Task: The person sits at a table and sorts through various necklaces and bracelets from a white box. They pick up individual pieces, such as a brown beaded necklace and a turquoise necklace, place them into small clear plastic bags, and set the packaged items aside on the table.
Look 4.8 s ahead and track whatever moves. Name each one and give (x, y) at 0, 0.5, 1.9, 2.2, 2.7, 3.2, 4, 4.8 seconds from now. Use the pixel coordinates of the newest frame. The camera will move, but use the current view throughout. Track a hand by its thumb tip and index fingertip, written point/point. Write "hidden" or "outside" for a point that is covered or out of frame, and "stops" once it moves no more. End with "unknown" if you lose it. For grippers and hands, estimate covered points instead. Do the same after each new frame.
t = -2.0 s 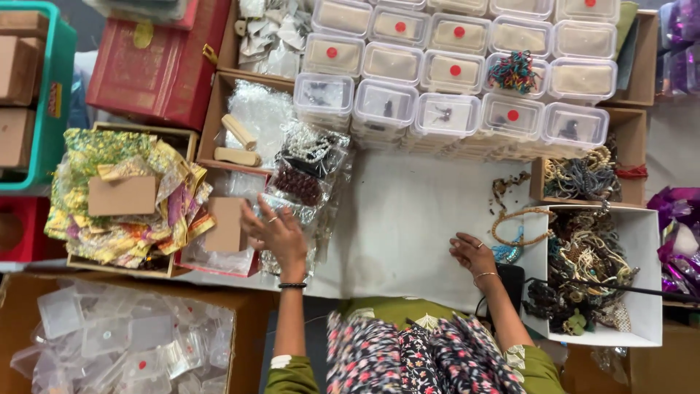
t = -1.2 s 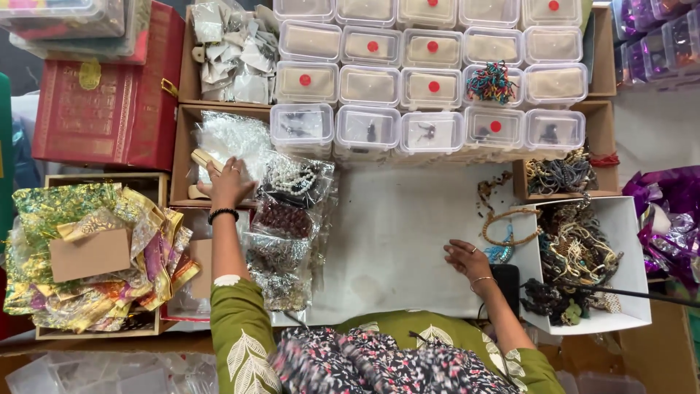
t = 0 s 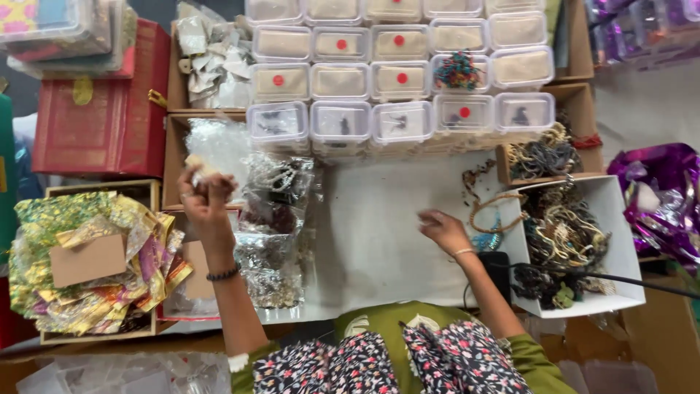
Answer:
small clear plastic bag: (217, 162) (396, 215) (401, 220) (404, 220) (403, 224) (411, 229) (411, 226) (400, 217)
left hand: (213, 178)/(206, 167) (376, 225)/(380, 213) (374, 218)/(375, 221) (390, 221)/(385, 214) (386, 219)/(384, 220) (402, 227)/(398, 226) (410, 234)/(407, 233) (391, 231)/(381, 223)
right hand: (420, 228)/(421, 215) (423, 212)/(421, 199) (431, 218)/(429, 217) (429, 219)/(427, 217) (427, 221)/(426, 220) (417, 230)/(417, 214) (426, 223)/(419, 224) (418, 220)/(419, 218)

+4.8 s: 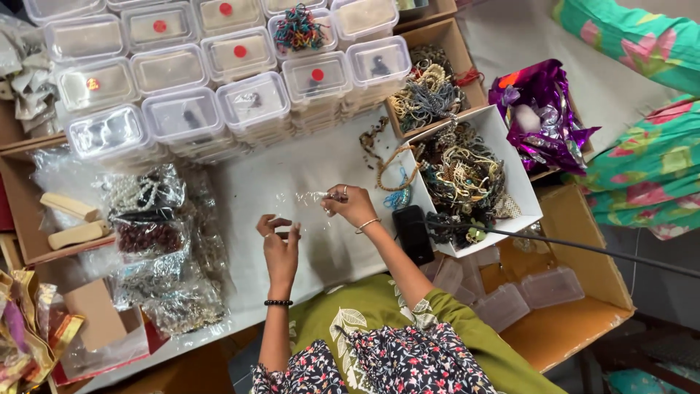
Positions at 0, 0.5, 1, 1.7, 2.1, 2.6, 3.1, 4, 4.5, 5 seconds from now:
small clear plastic bag: (306, 206) (283, 199) (286, 197) (288, 200) (282, 203) (287, 199) (290, 200) (291, 193) stops
blue-gray beaded necklace: (427, 105) (427, 105) (423, 101) (421, 109) (345, 182) (348, 207) (330, 218) (322, 202) (301, 191) (289, 195)
left hand: (295, 224)/(282, 219) (291, 237)/(274, 216) (299, 237)/(280, 216) (304, 238)/(304, 224) (304, 232)/(303, 231) (309, 219)/(308, 217) (316, 212)/(315, 208) (308, 205)/(306, 201) (310, 214)/(311, 210) (300, 221)/(308, 228)
right hand: (322, 205)/(325, 202) (425, 109)/(428, 103) (441, 104)/(440, 92) (448, 96)/(448, 78) (354, 160)/(353, 149) (356, 209)/(350, 204) (333, 212)/(328, 203) (336, 231)/(328, 212) (319, 232)/(311, 206) (311, 239)/(302, 210)

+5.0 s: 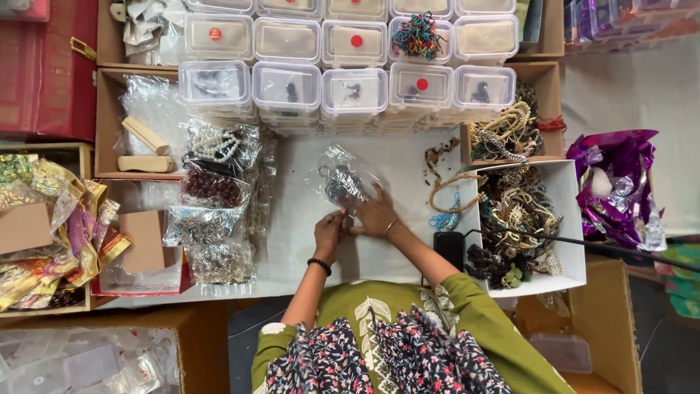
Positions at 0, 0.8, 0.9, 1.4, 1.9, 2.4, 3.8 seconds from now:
blue-gray beaded necklace: (340, 182) (339, 176) (340, 175) (335, 174) (327, 181) (326, 177) (329, 189)
left hand: (343, 210)/(347, 219) (342, 213)/(347, 218) (339, 214)/(345, 218) (336, 211)/(341, 220) (338, 210)/(339, 218) (318, 215)/(322, 217) (336, 193)/(327, 184)
right hand: (349, 230)/(347, 199) (348, 226)/(347, 196) (344, 226)/(347, 194) (342, 228)/(344, 190) (342, 228)/(341, 198) (366, 232)/(359, 215) (424, 179)/(422, 168)

